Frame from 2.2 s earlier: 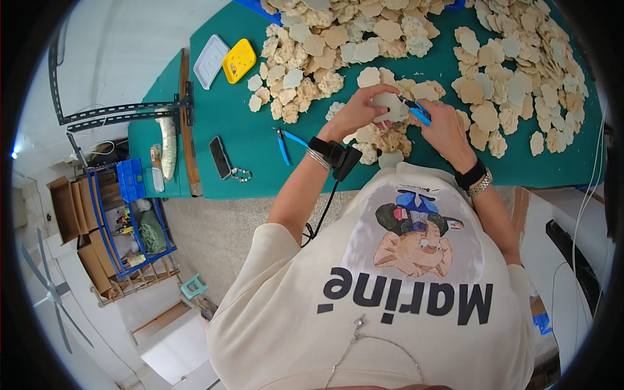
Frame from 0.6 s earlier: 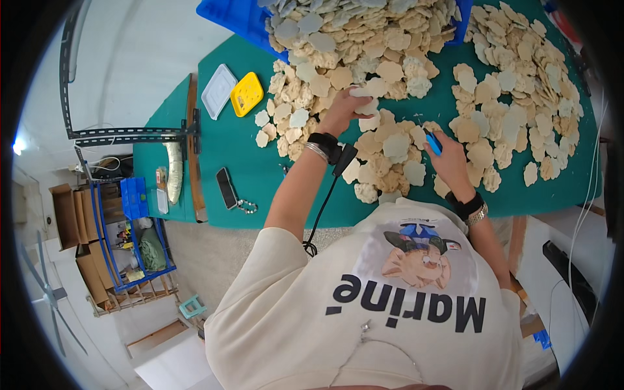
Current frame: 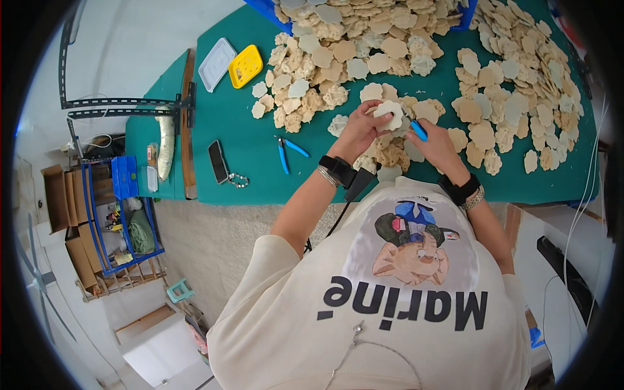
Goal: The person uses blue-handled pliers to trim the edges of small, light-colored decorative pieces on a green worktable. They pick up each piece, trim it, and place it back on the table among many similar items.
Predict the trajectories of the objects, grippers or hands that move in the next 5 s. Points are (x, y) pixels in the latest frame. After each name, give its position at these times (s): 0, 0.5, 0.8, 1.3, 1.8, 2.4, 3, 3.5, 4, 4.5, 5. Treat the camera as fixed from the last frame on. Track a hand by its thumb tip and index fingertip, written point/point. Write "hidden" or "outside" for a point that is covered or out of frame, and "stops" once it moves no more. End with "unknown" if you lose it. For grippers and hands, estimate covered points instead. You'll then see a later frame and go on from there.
blue-handled pliers: (417, 129) (420, 132) (421, 132) (422, 131) (420, 132) (437, 124) (431, 123) (417, 118) (415, 127) (416, 128) (437, 121)
pale gray-green decorative piece: (358, 68) (358, 68) (358, 68) (358, 68) (358, 68) hidden hidden (369, 94) (387, 119) (388, 120) (395, 119)
left hand: (389, 113)/(385, 101) (395, 121)/(402, 112) (394, 120)/(401, 111) (395, 120)/(403, 111) (394, 122)/(403, 113) (356, 78)/(370, 65) (357, 74)/(369, 64) (374, 91)/(376, 85) (393, 116)/(399, 109) (394, 116)/(400, 112) (391, 86)/(389, 85)
right hand: (407, 134)/(415, 125) (413, 137)/(423, 132) (414, 136)/(424, 132) (416, 136)/(422, 127) (418, 136)/(420, 130) (429, 124)/(435, 120) (424, 125)/(431, 118) (410, 123)/(417, 114) (406, 133)/(413, 120) (414, 133)/(417, 127) (429, 120)/(435, 117)

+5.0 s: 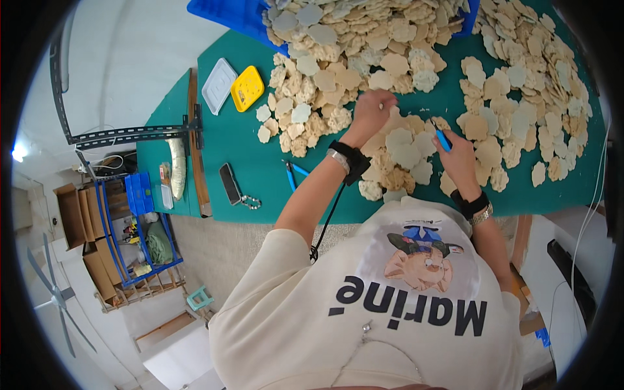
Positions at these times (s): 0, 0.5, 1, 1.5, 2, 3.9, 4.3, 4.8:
blue-handled pliers: (442, 139) (441, 139) (420, 144) (426, 151) (429, 149) (431, 142) (429, 140) (455, 134)
cream decorative piece: (381, 81) (376, 94) (390, 139) (398, 147) (398, 143) hidden hidden hidden
beige decorative piece: (395, 64) (395, 64) (395, 64) (395, 64) (395, 64) (403, 128) (402, 128) (416, 118)
left hand: (394, 105)/(392, 103) (384, 92)/(378, 91) (402, 145)/(404, 141) (409, 152)/(413, 149) (409, 149)/(411, 150) (414, 132)/(418, 125) (413, 130)/(416, 125) (409, 97)/(403, 76)
right hand: (434, 139)/(440, 135) (433, 140)/(440, 133) (414, 150)/(420, 136) (422, 156)/(428, 146) (423, 150)/(426, 145) (426, 146)/(431, 133) (426, 144)/(430, 138) (449, 132)/(454, 130)

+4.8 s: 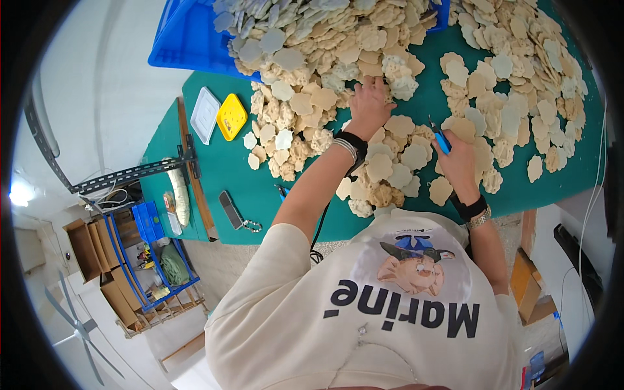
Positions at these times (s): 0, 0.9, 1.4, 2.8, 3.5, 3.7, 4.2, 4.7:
blue-handled pliers: (441, 140) (419, 143) (410, 160) (441, 141) (422, 141) (418, 146) (420, 152) (444, 137)
beige decorative piece: (376, 93) (370, 142) (375, 172) hidden hidden hidden hidden hidden
off-white decorative piece: (404, 88) (404, 88) (404, 88) (403, 86) (384, 133) (389, 146) (391, 149) hidden
left hand: (390, 105)/(381, 85) (371, 125)/(381, 120) (385, 162)/(391, 152) (407, 84)/(398, 100) (387, 126)/(391, 113) (392, 142)/(398, 128) (395, 146)/(403, 135) (393, 105)/(409, 93)
right hand: (434, 139)/(439, 135) (412, 149)/(417, 134) (401, 169)/(408, 153) (434, 142)/(439, 137) (415, 146)/(420, 131) (413, 152)/(418, 134) (418, 156)/(423, 145) (437, 138)/(443, 135)

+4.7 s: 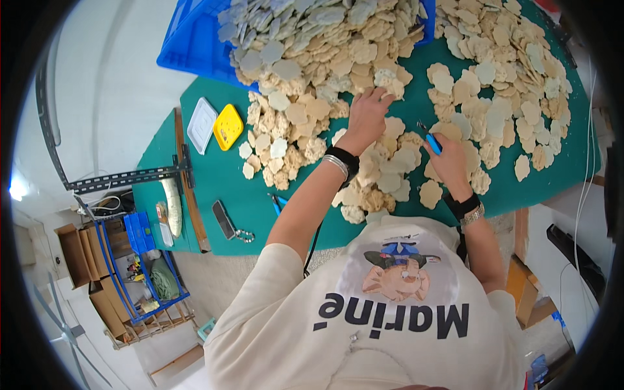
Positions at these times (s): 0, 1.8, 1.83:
left hand: (383, 115)/(398, 102) (396, 123)/(388, 128) (397, 113)/(385, 118)

